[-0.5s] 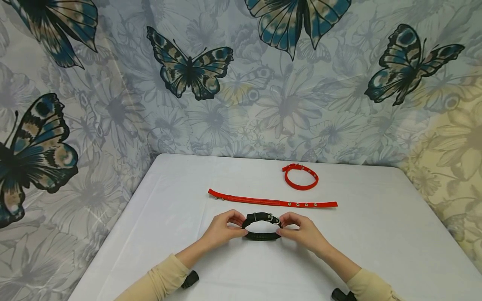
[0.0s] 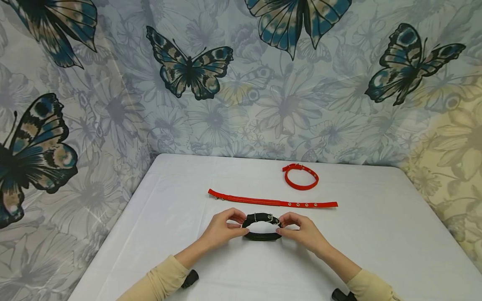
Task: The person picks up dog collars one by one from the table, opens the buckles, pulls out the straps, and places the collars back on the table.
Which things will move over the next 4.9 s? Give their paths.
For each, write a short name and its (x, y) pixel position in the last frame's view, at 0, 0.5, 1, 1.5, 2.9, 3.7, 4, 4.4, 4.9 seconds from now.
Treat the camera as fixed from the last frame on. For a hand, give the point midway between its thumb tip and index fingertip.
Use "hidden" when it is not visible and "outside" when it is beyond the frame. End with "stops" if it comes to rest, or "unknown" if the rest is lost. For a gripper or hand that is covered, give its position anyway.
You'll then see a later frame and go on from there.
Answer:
left hand: (254, 226) (255, 224) (255, 224) (258, 222) (263, 220) (267, 219) stops
right hand: (284, 228) (284, 228) (282, 224) (281, 223) (277, 223) (276, 220) (273, 220) stops

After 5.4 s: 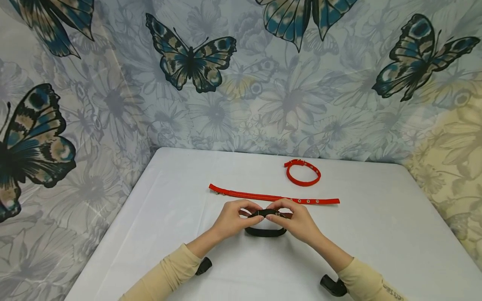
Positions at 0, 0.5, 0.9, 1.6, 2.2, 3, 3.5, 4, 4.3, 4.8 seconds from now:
black dog collar: (265, 232) (265, 233) (265, 233) (265, 233) (264, 233) (263, 252) (263, 256) (261, 260) stops
right hand: (273, 215) (276, 212) (273, 212) (275, 206) (278, 202) (280, 202) (278, 204) (275, 207) stops

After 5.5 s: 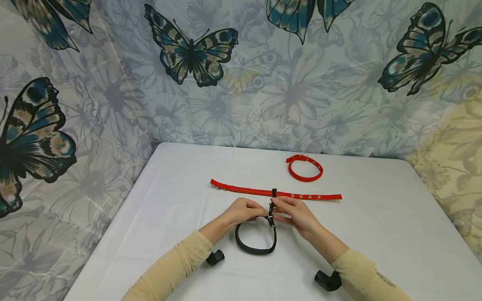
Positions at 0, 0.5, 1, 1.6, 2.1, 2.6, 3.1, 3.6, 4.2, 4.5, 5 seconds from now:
black dog collar: (255, 251) (257, 252) (256, 248) (260, 249) (261, 249) (262, 250) (263, 253) stops
left hand: (273, 214) (272, 211) (266, 206) (267, 206) (265, 210) (262, 210) (263, 211) (263, 210) (264, 211) (262, 210) (256, 207)
right hand: (278, 201) (277, 207) (278, 223) (279, 217) (278, 215) (279, 215) (277, 214) (279, 212) (276, 210) (278, 209) (288, 209)

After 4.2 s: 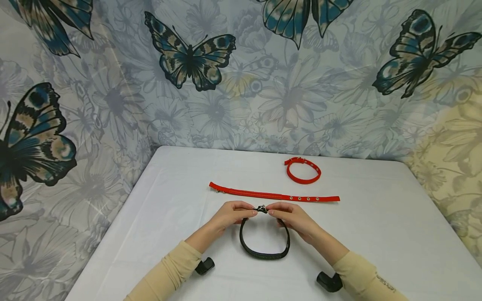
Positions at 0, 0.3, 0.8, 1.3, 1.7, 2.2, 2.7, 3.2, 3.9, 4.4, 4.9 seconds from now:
black dog collar: (264, 256) (264, 257) (265, 255) (268, 236) (269, 221) stops
left hand: (262, 213) (261, 212) (254, 209) (243, 201) (234, 198) (231, 202) (225, 204) (220, 205) (219, 207) (218, 209) (225, 207)
right hand: (274, 211) (276, 211) (286, 211) (310, 201) (323, 206) (328, 209) (331, 215) (331, 218) (333, 222) (333, 224) (331, 220)

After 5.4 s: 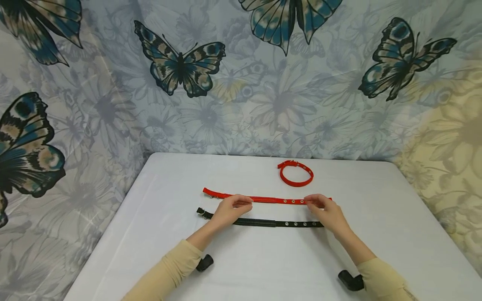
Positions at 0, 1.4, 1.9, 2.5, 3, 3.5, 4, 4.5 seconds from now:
red dog collar: (296, 174) (297, 174) (296, 175) (288, 175) (278, 176) (268, 183) (260, 194) (256, 206)
left hand: (259, 204) (291, 177) (292, 177) (282, 176) (271, 178) (260, 187) (251, 199) (246, 211)
right hand: (314, 202) (323, 177) (320, 177) (312, 176) (302, 179) (291, 185) (282, 198) (279, 212)

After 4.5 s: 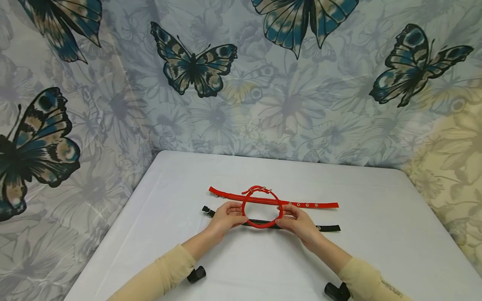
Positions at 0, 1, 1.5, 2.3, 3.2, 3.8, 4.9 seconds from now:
red dog collar: (262, 207) (263, 231) (263, 235) stops
left hand: (252, 212) (252, 236) (251, 239) (252, 239) (253, 233) (252, 233) (258, 232)
right hand: (285, 214) (285, 240) (285, 243) (289, 239) (289, 236) (285, 234) (283, 232)

